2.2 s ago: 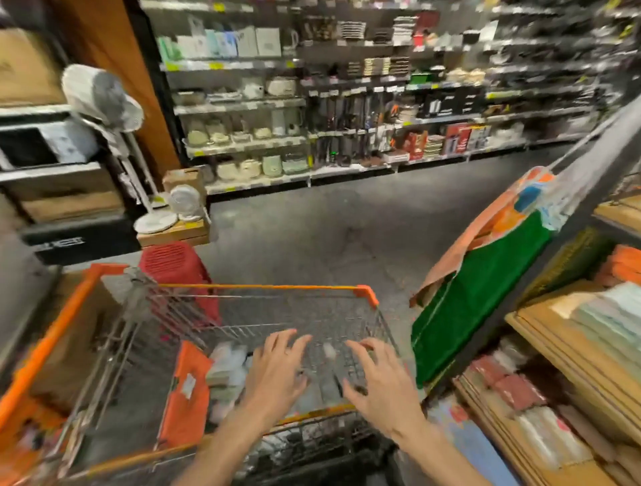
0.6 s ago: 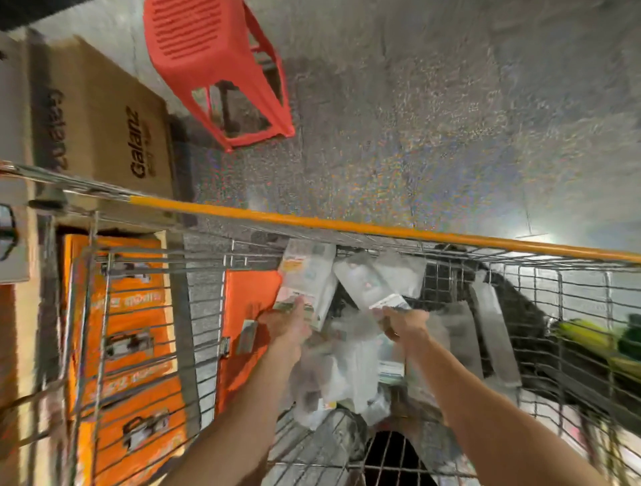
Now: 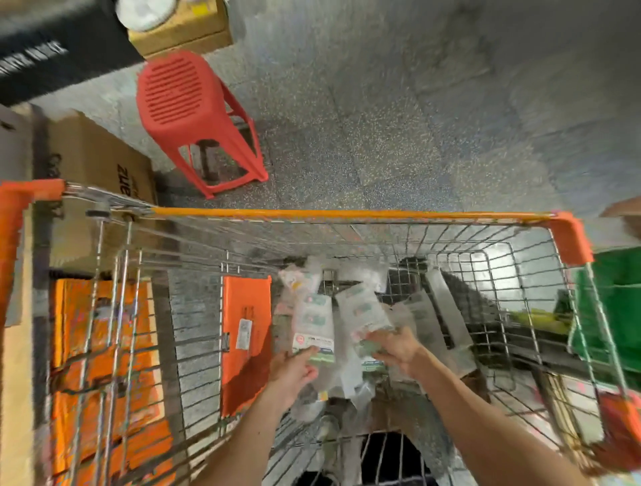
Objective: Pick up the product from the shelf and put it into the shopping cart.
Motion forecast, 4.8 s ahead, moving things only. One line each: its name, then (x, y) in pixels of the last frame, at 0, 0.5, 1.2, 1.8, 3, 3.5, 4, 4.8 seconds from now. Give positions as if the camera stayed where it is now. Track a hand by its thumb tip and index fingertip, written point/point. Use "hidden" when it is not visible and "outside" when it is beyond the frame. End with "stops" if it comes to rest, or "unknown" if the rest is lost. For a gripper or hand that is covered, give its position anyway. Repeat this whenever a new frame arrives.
clear pack with green label: (314, 326) (310, 380) hidden hidden hidden hidden hidden hidden
clear pack with green label: (363, 316) (391, 387) hidden hidden hidden hidden hidden hidden
clear pack with green label: hidden hidden hidden hidden hidden hidden (435, 420) (401, 345)
left hand: (322, 354)/(310, 352) (316, 417)/(321, 403) unknown
right hand: (364, 339)/(373, 336) (381, 415)/(402, 385) unknown

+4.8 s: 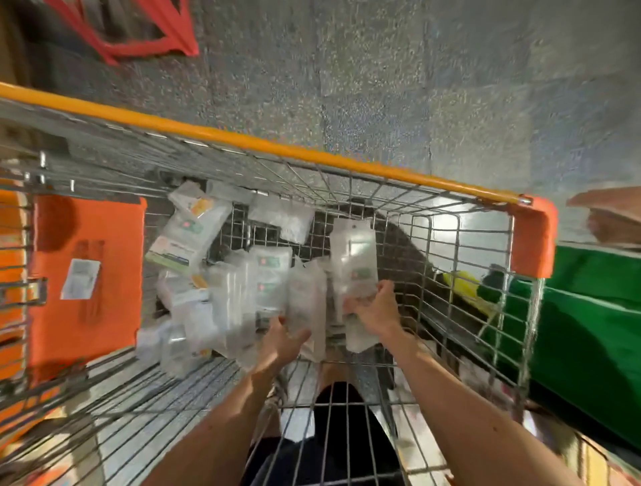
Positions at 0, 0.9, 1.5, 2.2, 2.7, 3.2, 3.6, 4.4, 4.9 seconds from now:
clear pack with green label: (306, 306) (317, 286) (321, 285) outside hidden hidden hidden hidden hidden
clear pack with green label: (354, 269) (366, 288) (375, 282) hidden hidden hidden hidden hidden hidden
left hand: (311, 330)/(284, 321) (322, 331)/(312, 324) (324, 307)/(306, 289) outside unknown
right hand: (339, 308)/(371, 288) (358, 323)/(388, 306) (359, 317)/(379, 305) outside unknown

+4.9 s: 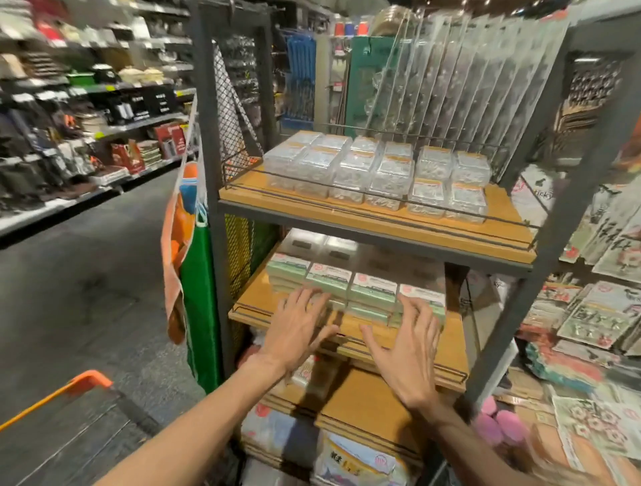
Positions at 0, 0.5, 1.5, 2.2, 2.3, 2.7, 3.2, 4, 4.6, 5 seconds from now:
clear pack with green label: hidden hidden outside outside outside outside outside (126, 387) (225, 303) (258, 269)
clear pack with green label: hidden hidden outside outside outside outside outside (220, 399) (295, 319) (300, 282)
left hand: (337, 324)/(326, 293) outside outside outside outside outside outside (152, 412)/(134, 348) (239, 340)/(234, 284) (268, 303)/(261, 259)
right hand: (365, 323)/(398, 294) outside outside outside outside outside outside (234, 443)/(239, 382) (304, 332)/(322, 321) (289, 315)/(309, 281)

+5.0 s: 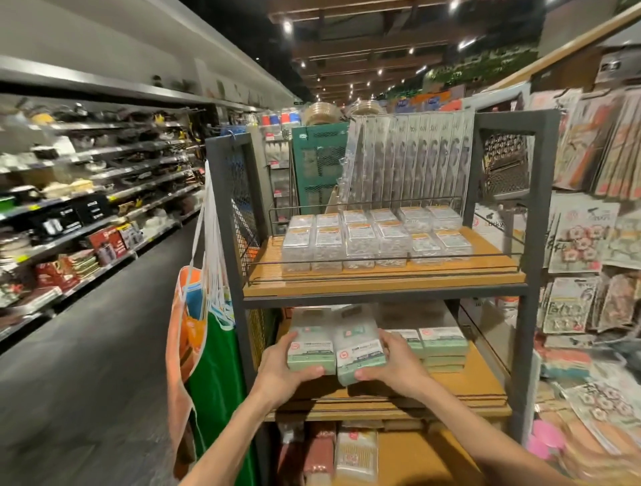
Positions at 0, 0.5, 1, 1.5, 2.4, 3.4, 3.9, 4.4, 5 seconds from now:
small clear box with orange label: hidden hidden hidden hidden outside outside outside outside (332, 241)
small clear box with orange label: hidden hidden hidden hidden outside outside outside outside (378, 234)
left hand: (324, 373)/(298, 332) (324, 350)/(310, 334) (290, 408)/(271, 369) outside outside outside outside outside (359, 264)/(339, 229)
right hand: (352, 378)/(360, 339) (349, 342)/(374, 318) (311, 409)/(324, 367) outside outside outside outside outside (372, 249)/(390, 222)

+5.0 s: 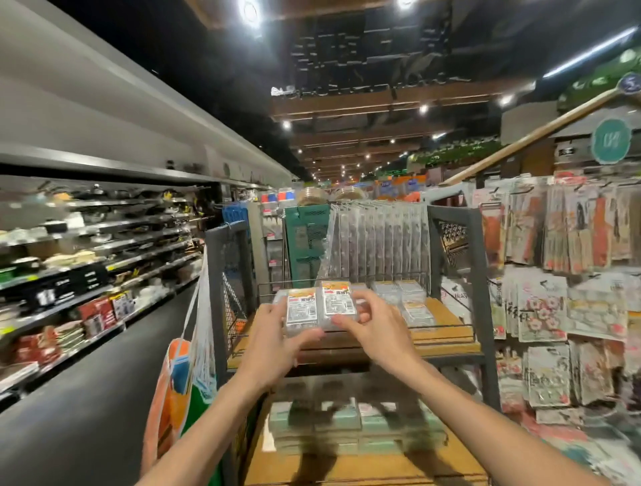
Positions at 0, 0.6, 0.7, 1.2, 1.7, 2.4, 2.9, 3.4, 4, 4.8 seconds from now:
small clear box with orange label: (301, 309) (281, 291) (279, 291) (289, 279) hidden hidden hidden hidden hidden (268, 288)
small clear box with orange label: (338, 303) (304, 290) (302, 289) (314, 278) hidden hidden hidden hidden hidden (292, 287)
left hand: (322, 327)/(308, 298) (300, 284)/(283, 273) (298, 285)/(282, 275) (297, 285)/(286, 266) outside unknown
right hand: (332, 315)/(348, 293) (303, 280)/(318, 276) (302, 279)/(317, 275) (305, 274)/(316, 259) outside outside unknown

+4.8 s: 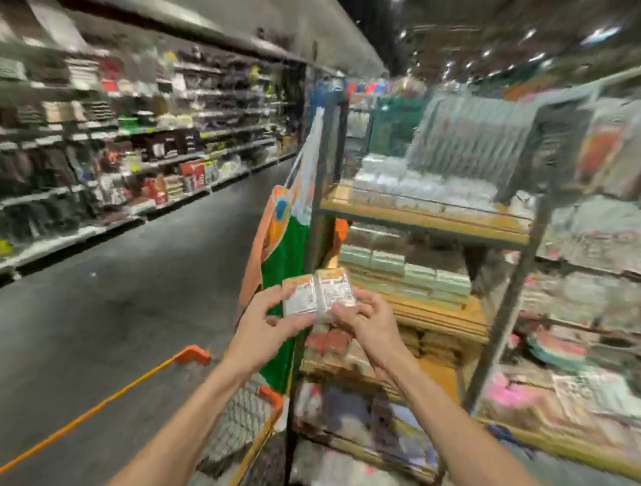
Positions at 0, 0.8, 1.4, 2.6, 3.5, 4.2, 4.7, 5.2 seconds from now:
small clear box with orange label: (301, 298) (487, 188) (480, 189) hidden hidden hidden hidden (476, 201)
small clear box with orange label: (335, 291) (531, 182) (517, 190) hidden hidden hidden hidden (504, 205)
small clear box with orange label: hidden hidden hidden hidden outside outside (115, 464) (291, 245)
small clear box with orange label: hidden hidden hidden hidden outside outside (157, 425) (326, 252)
left hand: (314, 317)/(294, 289) (511, 193)/(503, 174) (502, 189)/(492, 176) (212, 458)/(185, 440) outside outside (59, 459)/(119, 480) (275, 237)/(300, 253)
right hand: (331, 310)/(347, 297) (539, 179)/(552, 180) (526, 181)/(537, 190) (239, 445)/(232, 423) outside outside (155, 422)/(157, 408) (332, 257)/(328, 238)

